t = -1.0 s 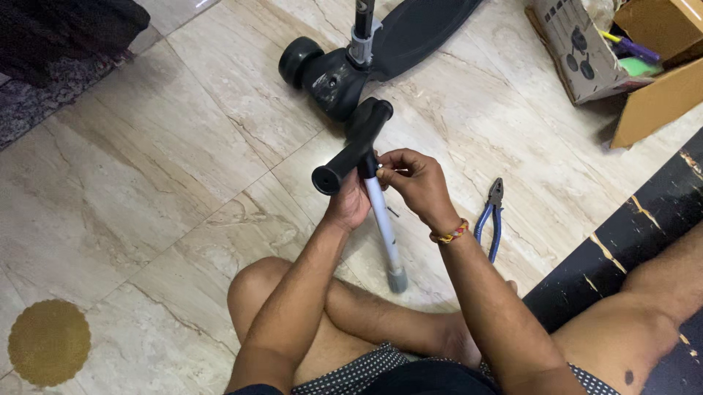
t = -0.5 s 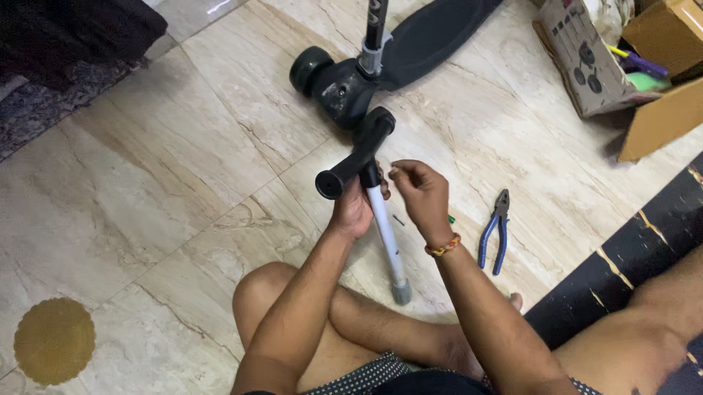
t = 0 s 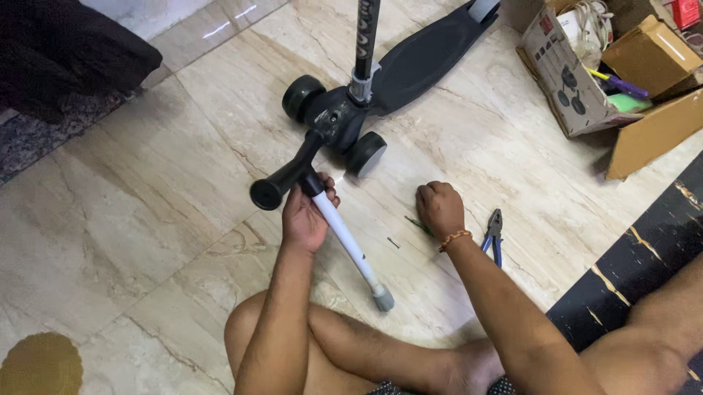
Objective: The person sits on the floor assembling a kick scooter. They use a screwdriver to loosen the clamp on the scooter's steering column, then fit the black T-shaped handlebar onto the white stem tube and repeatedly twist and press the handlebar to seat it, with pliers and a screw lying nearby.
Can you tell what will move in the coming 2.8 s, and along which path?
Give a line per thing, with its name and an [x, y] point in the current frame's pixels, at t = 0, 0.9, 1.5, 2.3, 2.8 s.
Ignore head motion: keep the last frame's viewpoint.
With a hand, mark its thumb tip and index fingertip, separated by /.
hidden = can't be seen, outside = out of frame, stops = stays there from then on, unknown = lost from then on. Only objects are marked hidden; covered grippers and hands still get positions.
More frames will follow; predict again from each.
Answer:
black T-handlebar with white stem tube: [320, 200] [319, 194] [332, 200] [336, 217] [376, 229]
small metal nut: [403, 190] [424, 190] stops
long thin screw: [393, 242] [393, 242] [393, 242] [391, 239] [378, 220]
left hand: [295, 182]/[321, 177] [285, 173]/[316, 177] [303, 181]/[322, 179] [319, 200]/[338, 207] [364, 208]/[368, 214]
right hand: [418, 193]/[421, 192] [430, 246]/[434, 226] [454, 257]/[455, 244] [408, 246]/[409, 241] [390, 225]/[391, 218]

